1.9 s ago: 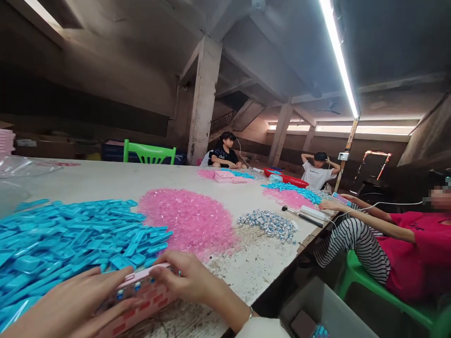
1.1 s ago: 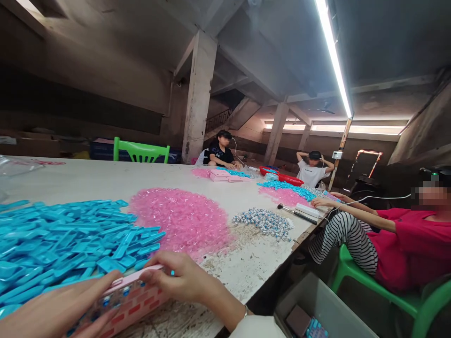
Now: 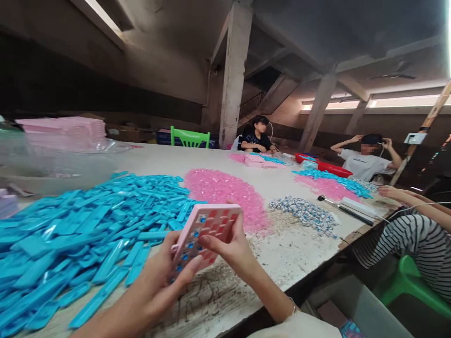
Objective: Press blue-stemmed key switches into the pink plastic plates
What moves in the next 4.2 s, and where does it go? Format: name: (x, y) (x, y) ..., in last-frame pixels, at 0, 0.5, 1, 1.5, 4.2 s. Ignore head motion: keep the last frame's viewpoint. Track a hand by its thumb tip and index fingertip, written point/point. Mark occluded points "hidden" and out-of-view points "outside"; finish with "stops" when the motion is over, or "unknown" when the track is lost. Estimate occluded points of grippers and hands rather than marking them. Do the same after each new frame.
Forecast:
pink plastic plate with square sockets: (206, 237) (212, 229) (209, 235) hidden (162, 316)
left hand: (199, 250)/(197, 238) (217, 243)/(201, 239) (207, 245)/(202, 242) unknown
right hand: (199, 243)/(221, 216) (200, 242)/(226, 213) (196, 247)/(218, 219) (252, 209)/(252, 211) (173, 277)/(167, 278)

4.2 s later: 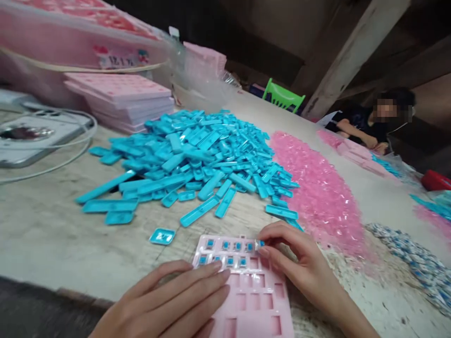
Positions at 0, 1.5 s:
left hand: (201, 305)/(226, 298) (200, 320)/(235, 292)
right hand: (258, 250)/(253, 247) (254, 262)/(253, 264)

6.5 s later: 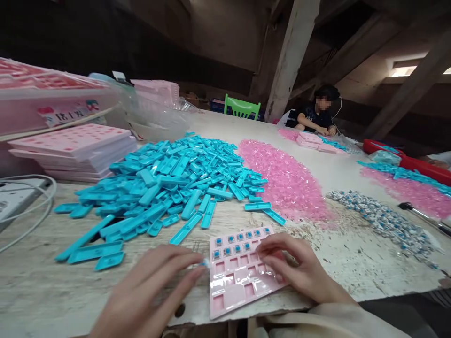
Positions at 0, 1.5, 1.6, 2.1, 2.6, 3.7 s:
pink plastic plate with square sockets: (245, 269) (244, 286) (245, 287) (239, 284) stops
blue-stemmed key switch: (206, 264) (250, 260) (250, 259) (248, 259) (247, 258) (245, 258)
left hand: (190, 275)/(196, 263) (248, 259)/(249, 264) (247, 260)/(252, 263) (233, 259)/(256, 264) (246, 256)/(245, 262) (243, 259)/(236, 269)
right hand: (264, 262)/(261, 251) (283, 264)/(269, 269) (282, 263)/(268, 269) (293, 250)/(293, 259) (299, 249)/(287, 254) (287, 251)/(282, 261)

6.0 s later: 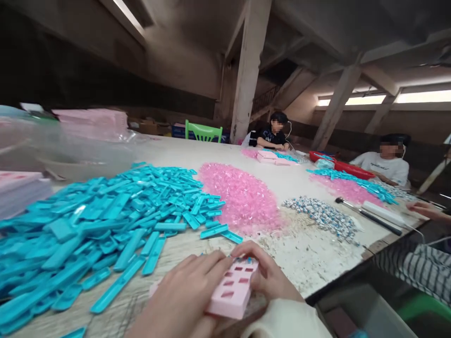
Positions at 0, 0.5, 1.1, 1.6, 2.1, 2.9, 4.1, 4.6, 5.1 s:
pink plastic plate with square sockets: (220, 284) (221, 296) (220, 307) (224, 310) (216, 314) (202, 323) (227, 288) (223, 248) (216, 276)
blue-stemmed key switch: hidden hidden hidden hidden (228, 284) hidden (229, 260) hidden hidden
right hand: (249, 296)/(235, 264) (241, 286)/(233, 265) (239, 276)/(238, 287) (240, 284)/(243, 299) (237, 286)/(231, 291) (222, 298)/(226, 318) (257, 258)/(252, 243) (235, 257)/(218, 231) (227, 284)/(221, 226)

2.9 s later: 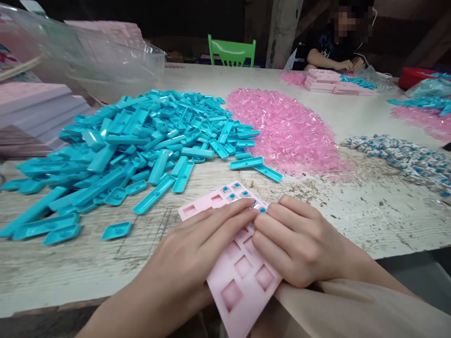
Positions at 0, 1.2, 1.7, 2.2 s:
pink plastic plate with square sockets: (233, 249) (264, 223) (266, 164) hidden
left hand: (227, 252)/(253, 216) (246, 245)/(265, 200) unknown
right hand: (258, 237)/(262, 252) (311, 199)/(303, 179) unknown

